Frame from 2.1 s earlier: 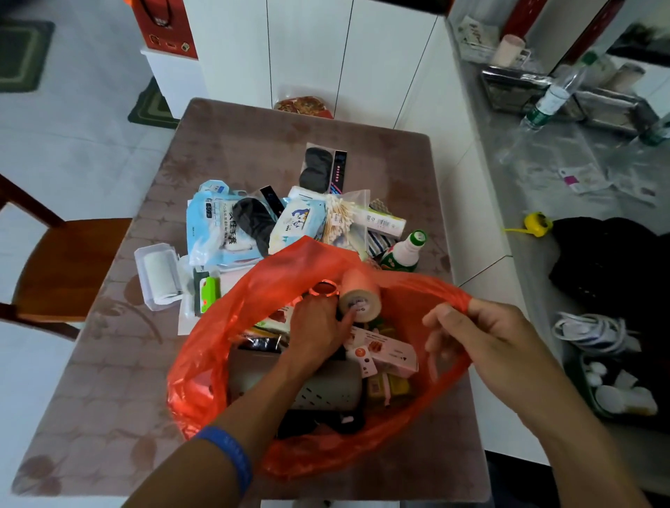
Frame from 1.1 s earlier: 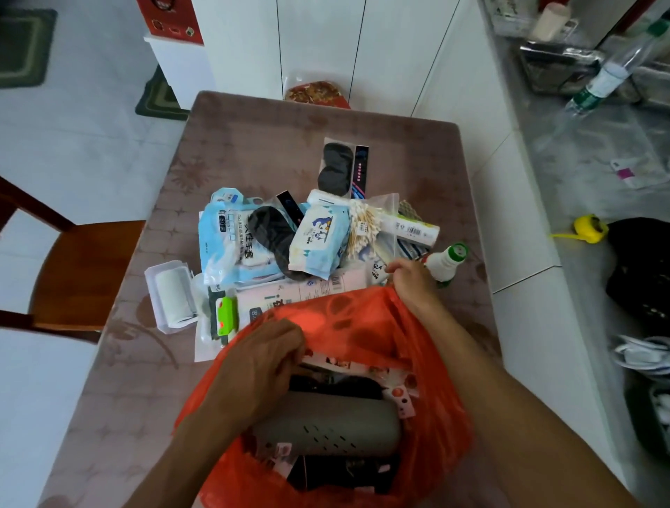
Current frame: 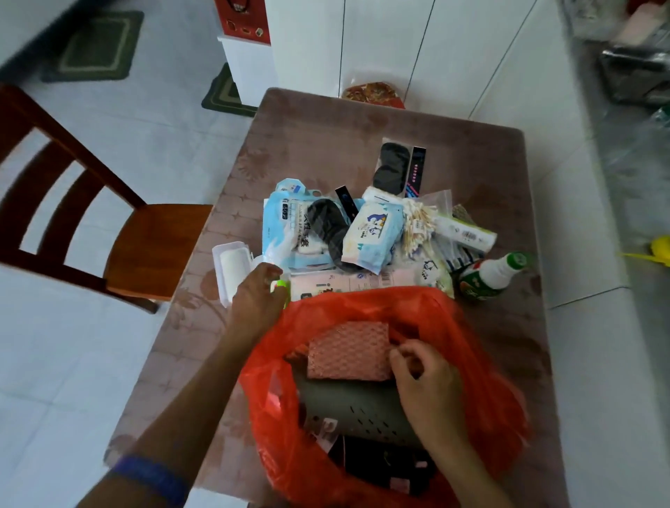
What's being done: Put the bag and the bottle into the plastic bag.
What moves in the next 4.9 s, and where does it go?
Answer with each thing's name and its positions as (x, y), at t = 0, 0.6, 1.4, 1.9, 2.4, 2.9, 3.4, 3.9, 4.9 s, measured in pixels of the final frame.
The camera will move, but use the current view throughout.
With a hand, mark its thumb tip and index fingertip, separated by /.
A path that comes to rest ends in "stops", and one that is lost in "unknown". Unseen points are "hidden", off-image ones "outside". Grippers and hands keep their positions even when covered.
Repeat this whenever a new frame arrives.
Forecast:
red plastic bag: (382, 398) (354, 391) (387, 410) (370, 398) (402, 424) (395, 422) (412, 422) (389, 393) (421, 401)
pink scouring pad: (349, 351) (362, 361) (362, 361) (362, 361) (362, 361) (362, 361) (362, 361) (362, 361) hidden
small bright green item: (280, 288) (266, 287) hidden hidden hidden hidden hidden hidden hidden
lint roller with clear cover: (232, 268) (232, 268) (232, 268) (230, 265) (172, 280) (277, 238) (406, 365) (477, 392) (477, 392)
flat white printed packet: (270, 304) (270, 304) (270, 304) (270, 304) (241, 327) (352, 264) (352, 264) (349, 261) (410, 381)
left hand: (284, 290)/(284, 272) (270, 278)/(260, 265) (260, 295)/(255, 284) (265, 280)/(223, 277) (228, 295)/(176, 286) (306, 250)/(283, 251) (431, 401)/(388, 331) (321, 274)/(308, 259) (345, 355)/(342, 363)
right hand: (396, 353)/(395, 355) (461, 387)/(472, 364) (480, 337)/(466, 334) (530, 345)/(519, 346) (560, 350)/(538, 339) (551, 355)/(526, 343) (621, 350)/(613, 343) (526, 311)/(514, 299) (577, 323)/(561, 309)

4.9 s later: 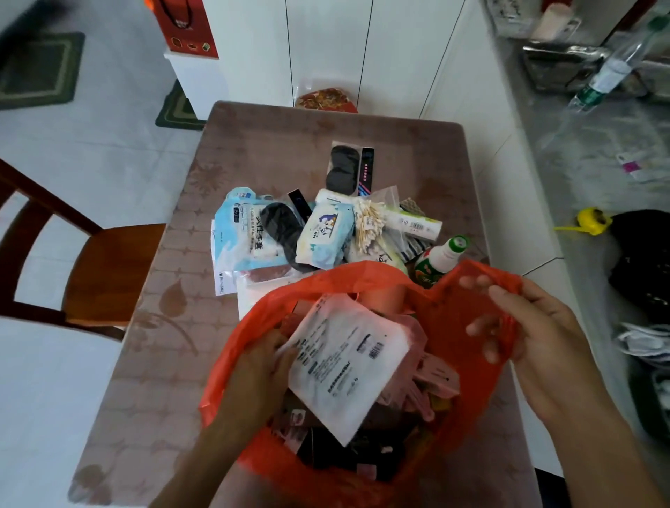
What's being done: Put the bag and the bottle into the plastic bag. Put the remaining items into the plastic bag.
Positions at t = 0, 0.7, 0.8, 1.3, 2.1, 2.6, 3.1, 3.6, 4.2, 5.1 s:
red plastic bag: (361, 382) (342, 378) (336, 376) (339, 378) (360, 392) (354, 416) (348, 384) (338, 377) (343, 378) (349, 379)
flat white printed packet: (343, 363) (330, 386) stops
long pink printed pack: (267, 288) (308, 277) (306, 277) (295, 273) (365, 369) (313, 357) stops
left hand: (298, 352)/(296, 360) (269, 288)/(267, 285) (271, 295)/(268, 274) (237, 284)/(235, 277) (315, 325)/(321, 326) (242, 426)/(183, 433) (269, 350)/(253, 331) (319, 318)/(332, 310) (341, 315)/(351, 315) (313, 305)/(319, 307)
right hand: (489, 291)/(475, 281) (452, 290)/(444, 281) (457, 293)/(450, 282) (468, 292)/(459, 280) (492, 290)/(484, 283) (517, 268)/(513, 260) (516, 296)/(518, 284) (338, 292)/(335, 289) (373, 289)/(373, 289) (401, 231)/(400, 229)

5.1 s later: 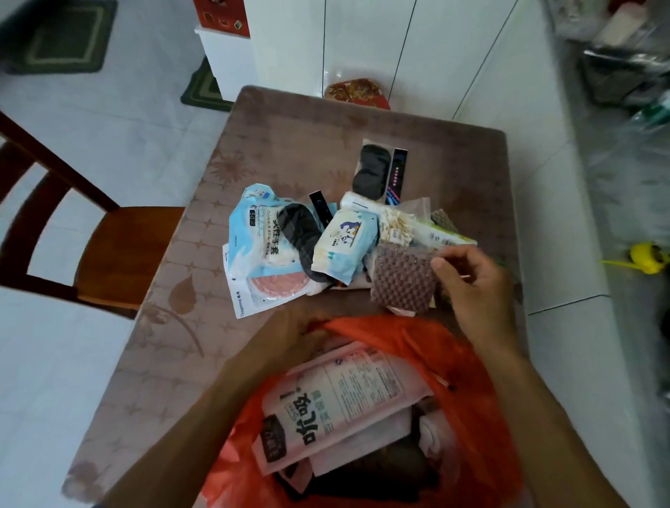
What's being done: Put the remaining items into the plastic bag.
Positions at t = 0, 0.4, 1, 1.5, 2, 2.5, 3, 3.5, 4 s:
red plastic bag: (366, 419) (366, 420) (350, 411) (370, 426) (365, 460) (369, 424) (375, 418) (389, 426) (382, 409)
gray-brown scouring pad: (404, 277) (344, 380) (343, 401) stops
yellow baby wipes pack: (401, 277) (401, 277) (398, 278) (433, 263) (357, 483) (350, 443) (360, 402) (390, 399) (390, 399)
white bottle with green cap: (475, 286) (475, 286) (475, 286) (475, 286) (475, 286) (475, 286) (475, 286) (478, 286) (486, 361)
left hand: (333, 328)/(339, 332) (326, 321)/(334, 316) (322, 343)/(329, 338) (320, 340)/(322, 333) (326, 324)/(322, 321) outside/(339, 504) (321, 463)/(316, 449) (281, 423)/(267, 416) (232, 440)/(235, 441)
right hand: (442, 259)/(442, 258) (394, 357)/(399, 371) (386, 299)/(414, 280) (449, 290)/(470, 293) (381, 472)/(401, 468) (367, 414)/(381, 414) (394, 397)/(395, 393) (466, 280)/(487, 272) (494, 352)/(515, 346)

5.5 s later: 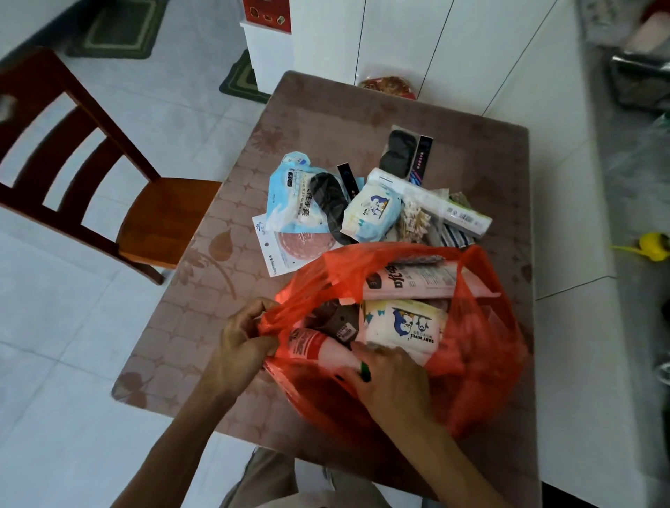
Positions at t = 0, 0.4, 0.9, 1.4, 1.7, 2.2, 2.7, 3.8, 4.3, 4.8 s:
red plastic bag: (398, 340) (412, 348) (408, 343) (402, 329) (405, 331) (451, 311) (445, 289) (428, 280) (425, 276) (416, 291)
white bottle with green cap: (328, 353) (347, 368) hidden hidden hidden hidden hidden hidden hidden hidden
blue baby wipes pack: (372, 213) (372, 213) (372, 213) (380, 202) (378, 206) (458, 348) (441, 354) stops
bag of cotton swabs: (415, 222) (415, 222) (415, 222) (415, 222) (415, 222) (415, 222) (417, 223) (415, 317) stops
packaged black eye mask: (331, 199) (331, 199) (331, 199) (331, 199) (331, 199) (331, 199) (331, 199) (351, 192) (340, 198) (329, 204)
left hand: (280, 341)/(288, 314) (340, 327)/(313, 268) (379, 269)/(368, 275) (391, 235)/(367, 197) (388, 218)/(364, 192) (448, 383)/(462, 320) (415, 217)/(411, 197) (358, 190)/(352, 190) unknown
right hand: (341, 378)/(354, 359) (368, 383)/(375, 380) (471, 336)/(472, 324) (511, 310)/(532, 276) (553, 296)/(562, 281) (652, 280)/(642, 255) (559, 275)/(571, 251) (557, 247)/(559, 226) (553, 261)/(560, 231) (549, 274)/(552, 244)

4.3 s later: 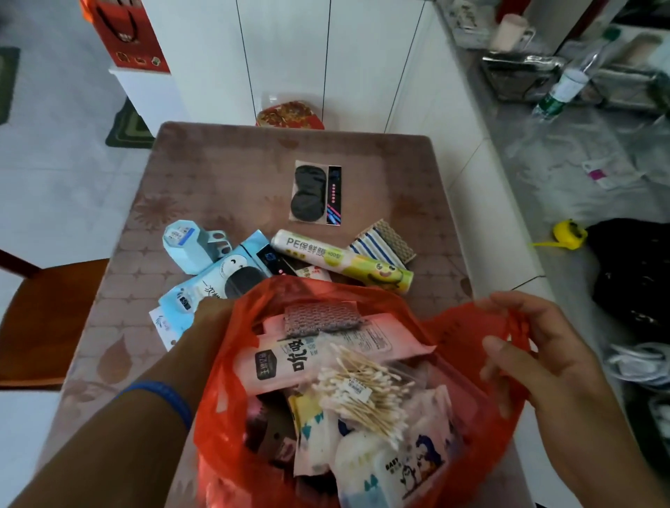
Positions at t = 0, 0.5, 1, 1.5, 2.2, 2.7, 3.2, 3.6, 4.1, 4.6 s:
red plastic bag: (351, 398) (346, 417) (368, 436) (401, 383) (374, 429) (379, 478) (349, 415) (334, 459) (317, 380) (336, 372)
packaged black eye mask: (248, 269) (241, 273) (394, 383) (382, 367) stops
roll of cling film: (342, 261) (342, 261) (342, 261) (344, 260) (341, 224) (417, 391) (373, 395) stops
small colorful white packet: (312, 274) (312, 274) (312, 274) (312, 274) (312, 274) (312, 274) (312, 274) (312, 274) (312, 274) (307, 261)
right hand: (491, 348)/(488, 302) (491, 368)/(484, 318) (519, 377)/(522, 312) (496, 374)/(520, 316) (566, 381)/(553, 308) (560, 362)/(588, 296) (517, 321)/(542, 265) (517, 315)/(522, 313) (471, 276)/(462, 269) (470, 286)/(465, 270)

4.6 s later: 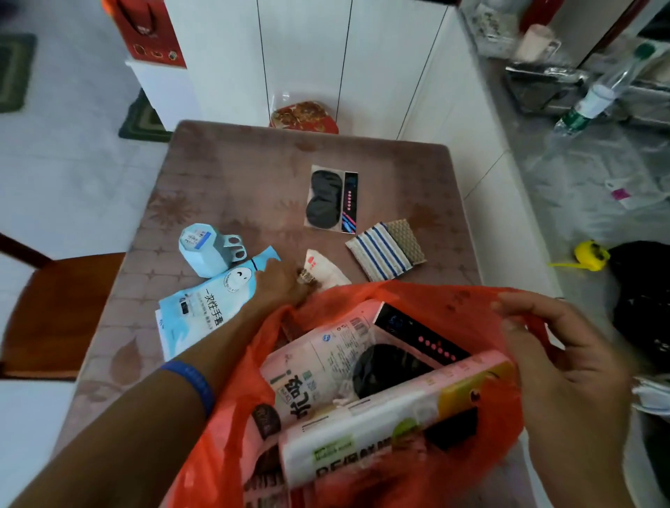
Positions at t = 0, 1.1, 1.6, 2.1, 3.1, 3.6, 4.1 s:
red plastic bag: (361, 403) (330, 424) (325, 415) outside hidden hidden (324, 431)
small colorful white packet: (322, 272) (340, 382) (340, 382) hidden hidden hidden hidden
blue disposable gloves pack: (215, 304) (231, 306) (244, 301) (362, 346) (391, 394) stops
pink round puff in white packet: (115, 399) (115, 399) (115, 399) (115, 399) (185, 336) (197, 325) (140, 266)
left hand: (314, 276)/(305, 269) (200, 329)/(175, 316) (197, 315)/(195, 309) (249, 413)/(254, 427) unknown
right hand: (505, 321)/(502, 307) (485, 346)/(478, 297) (499, 341)/(494, 297) (566, 349)/(559, 325) unknown

